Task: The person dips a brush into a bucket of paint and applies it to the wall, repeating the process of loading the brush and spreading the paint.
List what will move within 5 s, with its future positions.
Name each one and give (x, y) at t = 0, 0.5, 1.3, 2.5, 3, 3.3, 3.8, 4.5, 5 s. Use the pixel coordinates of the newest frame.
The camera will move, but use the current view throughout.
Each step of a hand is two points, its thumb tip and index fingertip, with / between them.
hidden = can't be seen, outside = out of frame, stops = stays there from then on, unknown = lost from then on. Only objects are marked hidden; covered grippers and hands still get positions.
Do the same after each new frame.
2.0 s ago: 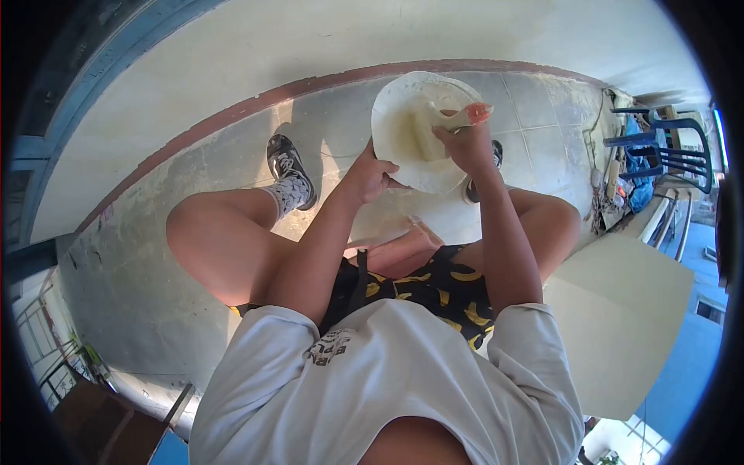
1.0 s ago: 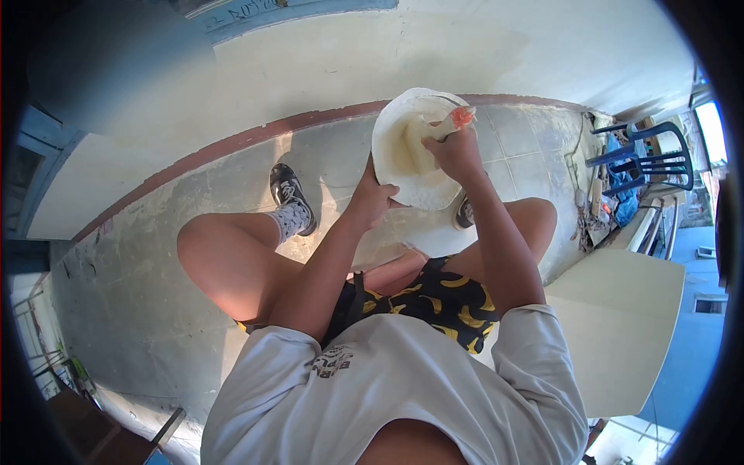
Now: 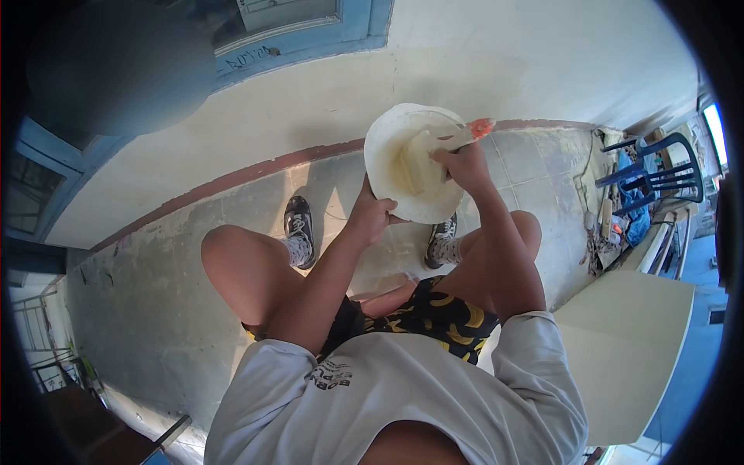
white paint bucket: (415, 163) (403, 147) (394, 134) (395, 128) (391, 127) (387, 125) (378, 121) (373, 122) (375, 128)
wide paintbrush with red-tipped handle: (442, 145) (449, 149) (437, 148) (446, 145) (443, 143) (446, 135) (479, 92) hidden hidden
left hand: (396, 201)/(385, 167) (382, 182)/(377, 150) (377, 168)/(372, 140) (381, 162)/(375, 136) (376, 164)/(371, 137) (372, 164)/(365, 134) (366, 163)/(357, 134) (363, 163)/(352, 135) (362, 171)/(350, 142)
right hand: (435, 153)/(438, 141) (439, 151)/(442, 127) (423, 154)/(425, 133) (436, 146)/(441, 132) (431, 145)/(437, 131) (448, 131)/(451, 121) (481, 91)/(490, 88) unknown

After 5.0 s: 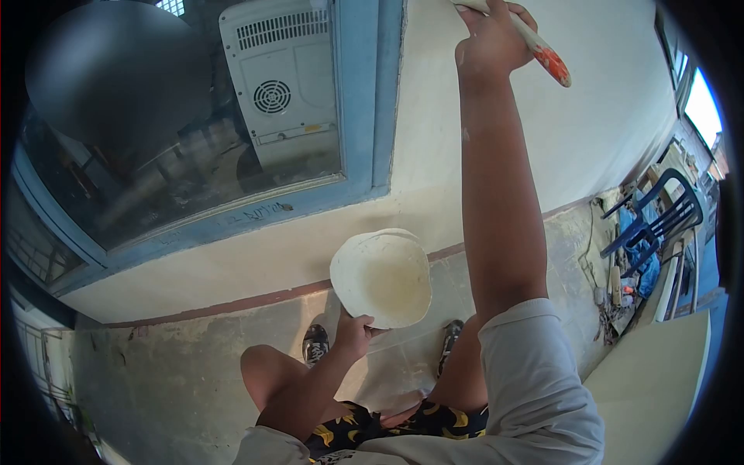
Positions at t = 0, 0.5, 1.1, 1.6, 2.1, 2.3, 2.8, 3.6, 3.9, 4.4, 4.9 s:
wide paintbrush with red-tipped handle: (500, 14) (500, 12) (477, 69) (457, 183) (482, 126) (462, 132) (457, 144) (463, 134) (508, 33) (494, 40) (492, 88)
right hand: outside/(507, 5) outside/(505, 8) (467, 52)/(481, 55) (449, 167)/(461, 166) (475, 116)/(487, 118) (452, 119)/(465, 119) (447, 133)/(461, 132) (452, 122)/(463, 121) (502, 18)/(519, 21) (476, 22)/(488, 24) (488, 66)/(495, 67)

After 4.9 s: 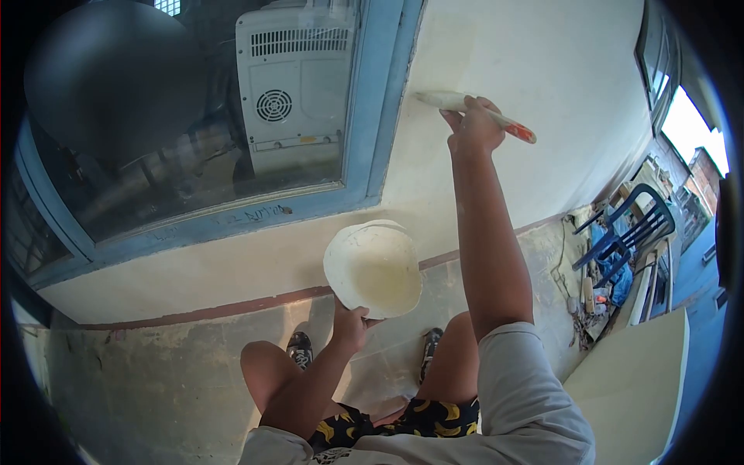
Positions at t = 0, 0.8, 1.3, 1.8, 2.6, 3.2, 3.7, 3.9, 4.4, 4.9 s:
wide paintbrush with red-tipped handle: (474, 109) (482, 51) (425, 262) (407, 250) (395, 243) (413, 279) (416, 278) (417, 271) (431, 239) (438, 208)
right hand: (472, 92)/(478, 93) (478, 43)/(486, 42) (418, 264)/(417, 254) (403, 253)/(400, 243) (392, 250)/(388, 241) (407, 283)/(407, 275) (413, 279)/(416, 273) (412, 274)/(416, 269) (428, 233)/(435, 233) (433, 200)/(441, 200)

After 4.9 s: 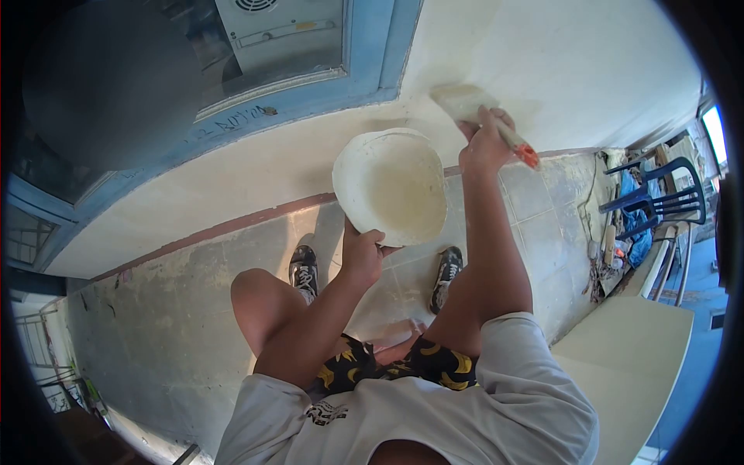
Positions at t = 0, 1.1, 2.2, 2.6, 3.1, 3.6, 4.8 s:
wide paintbrush with red-tipped handle: (486, 119) (459, 128) (456, 121) (492, 52) (473, 71) (513, 63) hidden
right hand: (480, 107)/(490, 109) (452, 115)/(462, 116) (451, 107)/(461, 108) (485, 40)/(493, 41) (464, 60)/(473, 60) (506, 48)/(516, 50) unknown

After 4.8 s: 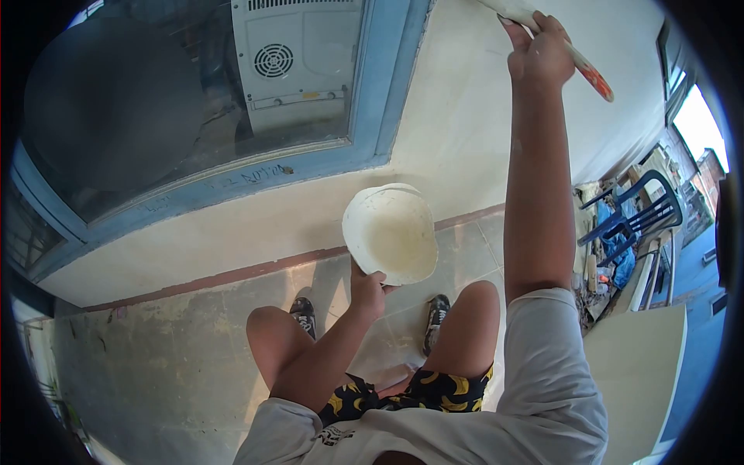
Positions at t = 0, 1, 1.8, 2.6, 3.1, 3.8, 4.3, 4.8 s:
wide paintbrush with red-tipped handle: (539, 30) (486, 201) (465, 144) (476, 174) (493, 177) (418, 216) (419, 217) (440, 259)
left hand: (386, 275)/(370, 246) (391, 282)/(377, 255) (386, 286)/(371, 260) (394, 283)/(377, 253) (395, 276)/(381, 249) (392, 278)/(379, 250) (391, 280)/(378, 252) (393, 285)/(382, 256)
right hand: (534, 19)/(538, 19) (488, 194)/(493, 191) (460, 134)/(466, 133) (476, 163)/(482, 162) (502, 171)/(502, 161) (416, 223)/(411, 214) (415, 226)/(410, 216) (435, 264)/(436, 253)

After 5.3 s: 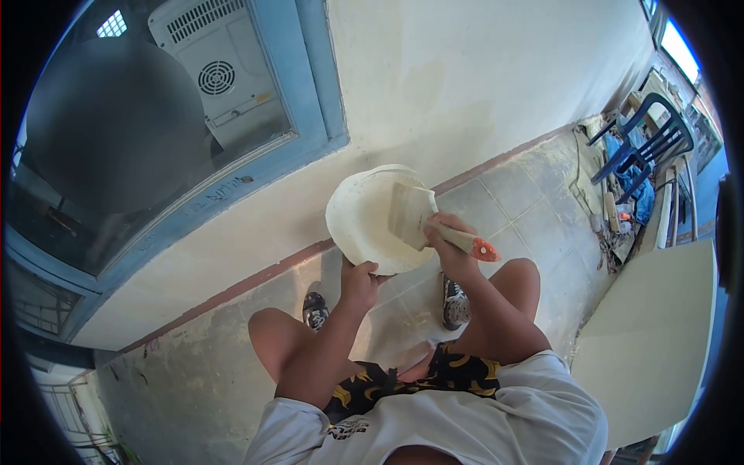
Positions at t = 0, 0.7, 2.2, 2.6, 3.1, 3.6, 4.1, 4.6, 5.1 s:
wide paintbrush with red-tipped handle: (435, 227) (437, 216) (478, 62) (464, 1) (458, 103) (439, 118) (449, 122) (460, 9) outside
right hand: (428, 232)/(428, 222) (439, 214)/(442, 204) (475, 56)/(485, 51) outside (453, 94)/(459, 91) (432, 109)/(439, 104) (446, 109)/(452, 105) (456, 4)/outside outside

